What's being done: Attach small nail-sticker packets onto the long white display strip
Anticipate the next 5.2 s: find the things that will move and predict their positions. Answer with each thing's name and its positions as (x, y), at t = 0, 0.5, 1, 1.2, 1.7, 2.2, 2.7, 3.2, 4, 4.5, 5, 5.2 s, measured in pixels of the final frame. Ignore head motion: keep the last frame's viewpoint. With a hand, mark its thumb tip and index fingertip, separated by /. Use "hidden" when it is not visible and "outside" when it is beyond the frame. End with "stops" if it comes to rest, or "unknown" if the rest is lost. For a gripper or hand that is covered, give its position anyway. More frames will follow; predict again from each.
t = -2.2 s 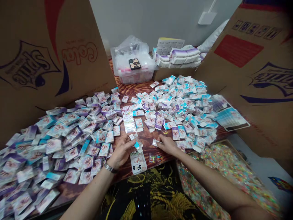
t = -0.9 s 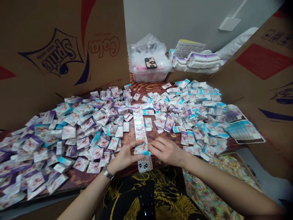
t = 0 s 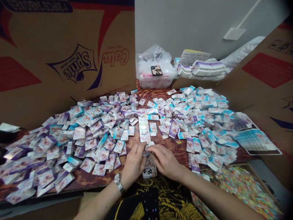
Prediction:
white nail-sticker strip: (145, 137) (145, 137) (145, 137) (145, 137) (145, 137) (145, 137) (145, 137) (145, 137) (145, 137) (145, 137) (145, 137) (146, 144)
left hand: (143, 156)/(148, 143) (146, 155)/(149, 143) (145, 155)/(150, 145) (143, 156)/(149, 146) (140, 154)/(142, 139) (141, 153)/(140, 138) (142, 153)/(138, 135) (144, 154)/(141, 137) (141, 154)/(141, 139) (95, 119)/(78, 100) (149, 168)/(150, 156) (144, 153)/(150, 156)
right hand: (153, 154)/(147, 151) (153, 154)/(148, 147) (151, 149)/(151, 140) (150, 149)/(150, 140) (145, 146)/(145, 144) (147, 148)/(142, 144) (147, 153)/(143, 144) (149, 152)/(148, 137) (147, 154)/(145, 139) (151, 133)/(147, 124) (145, 141)/(142, 135) (149, 139)/(144, 138)

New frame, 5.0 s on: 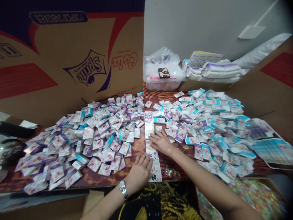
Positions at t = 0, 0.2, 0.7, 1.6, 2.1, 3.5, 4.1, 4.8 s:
small blue and white box: (158, 129) (158, 129) (158, 129) (158, 129) (162, 131) (147, 145) (151, 152) (154, 152)
white nail-sticker strip: (151, 145) (151, 148) (153, 152) (150, 152) (169, 147) (163, 152) (154, 149) hidden
small clear candy packet: (168, 172) (168, 172) (168, 172) (168, 172) (168, 172) hidden hidden (156, 150)
left hand: (154, 173)/(155, 161) (149, 157)/(155, 160) (149, 150)/(154, 146) (150, 150)/(153, 150) (158, 137)/(165, 133) (146, 149)/(148, 139) (147, 156)/(152, 146) (151, 157)/(154, 146)
right hand: (150, 144)/(148, 138) (155, 143)/(150, 141) (160, 147)/(155, 145) (154, 154)/(150, 150) (173, 147)/(172, 149) (167, 151)/(168, 151) (161, 154)/(156, 153) (161, 149)/(157, 147)

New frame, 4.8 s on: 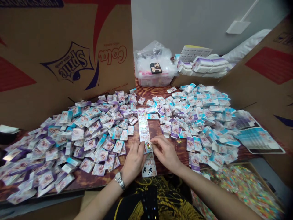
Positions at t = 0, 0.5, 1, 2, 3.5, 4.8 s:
left hand: (145, 153)/(147, 142) (145, 153)/(147, 142) (145, 152)/(147, 141) (146, 152)/(149, 140) (143, 150)/(141, 133) (150, 159)/(152, 155)
right hand: (154, 145)/(150, 143) (153, 146)/(150, 142) (154, 149)/(151, 146) (154, 148)/(151, 144) (148, 152)/(143, 140) (148, 137)/(143, 134)

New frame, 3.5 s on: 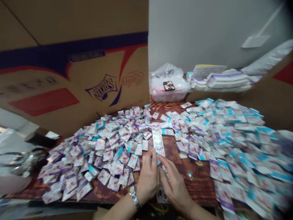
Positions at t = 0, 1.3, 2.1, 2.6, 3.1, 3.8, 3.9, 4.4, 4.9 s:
small blue and white box: (168, 131) (168, 131) (168, 131) (168, 131) (168, 131) hidden hidden hidden (159, 144)
white nail-sticker strip: (159, 147) (159, 158) (159, 160) (157, 162) (162, 162) (206, 162) (202, 169) (190, 174) (182, 154)
left hand: (157, 166)/(156, 148) (164, 179)/(166, 174) (163, 173)/(165, 170) (159, 170)/(162, 163) (162, 165)/(161, 155) (172, 132)/(175, 131) (172, 133)/(174, 132) (173, 135)/(175, 133) (159, 141)/(161, 137)
right hand: (162, 169)/(158, 156) (162, 153)/(157, 149) (164, 150)/(159, 150) (163, 173)/(156, 167) (163, 165)/(160, 159) (207, 166)/(203, 163) (204, 170)/(200, 170) (192, 177)/(192, 178) (181, 159)/(181, 152)

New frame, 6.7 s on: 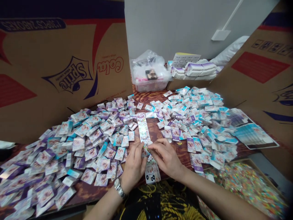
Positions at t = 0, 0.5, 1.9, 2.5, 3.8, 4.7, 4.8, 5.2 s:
white nail-sticker strip: (145, 137) (145, 137) (145, 137) (145, 137) (145, 137) (148, 154) (147, 152) (143, 151)
left hand: (143, 156)/(146, 142) (142, 154)/(144, 141) (144, 155)/(147, 143) (146, 155)/(144, 141) (153, 171)/(154, 160) (143, 153)/(150, 152) (150, 161)/(152, 157) (150, 165)/(149, 155)
right hand: (153, 151)/(148, 148) (150, 147)/(147, 145) (151, 148)/(149, 144) (151, 148)/(147, 146) (147, 147)/(142, 135) (155, 146)/(147, 143) (153, 142)/(147, 139) (151, 160)/(143, 155)

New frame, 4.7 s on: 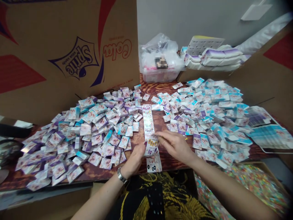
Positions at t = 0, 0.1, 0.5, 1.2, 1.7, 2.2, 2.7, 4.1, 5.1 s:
small purple and white box: hidden hidden hidden hidden hidden (170, 121) (165, 127) (152, 148) (154, 143)
white nail-sticker strip: (152, 145) (151, 144) (148, 142) (154, 145) (181, 149) (176, 145) (172, 146) (156, 143) hidden
small yellow candy packet: (186, 138) (186, 138) (186, 138) (186, 138) (186, 138) hidden hidden (157, 147) hidden
left hand: (147, 144)/(154, 144) (154, 152)/(156, 149) (153, 156)/(153, 147) (153, 148)/(154, 144) (182, 131)/(181, 123) (172, 131)/(172, 126) (164, 133)/(163, 119) (152, 153)/(155, 140) (151, 150)/(154, 137)
right hand: (160, 139)/(152, 135) (159, 134)/(152, 131) (154, 152)/(147, 146) (154, 147)/(154, 144) (183, 149)/(183, 149) (180, 144)/(178, 141) (174, 147)/(173, 143) (161, 151)/(156, 152) (159, 148)/(154, 146)

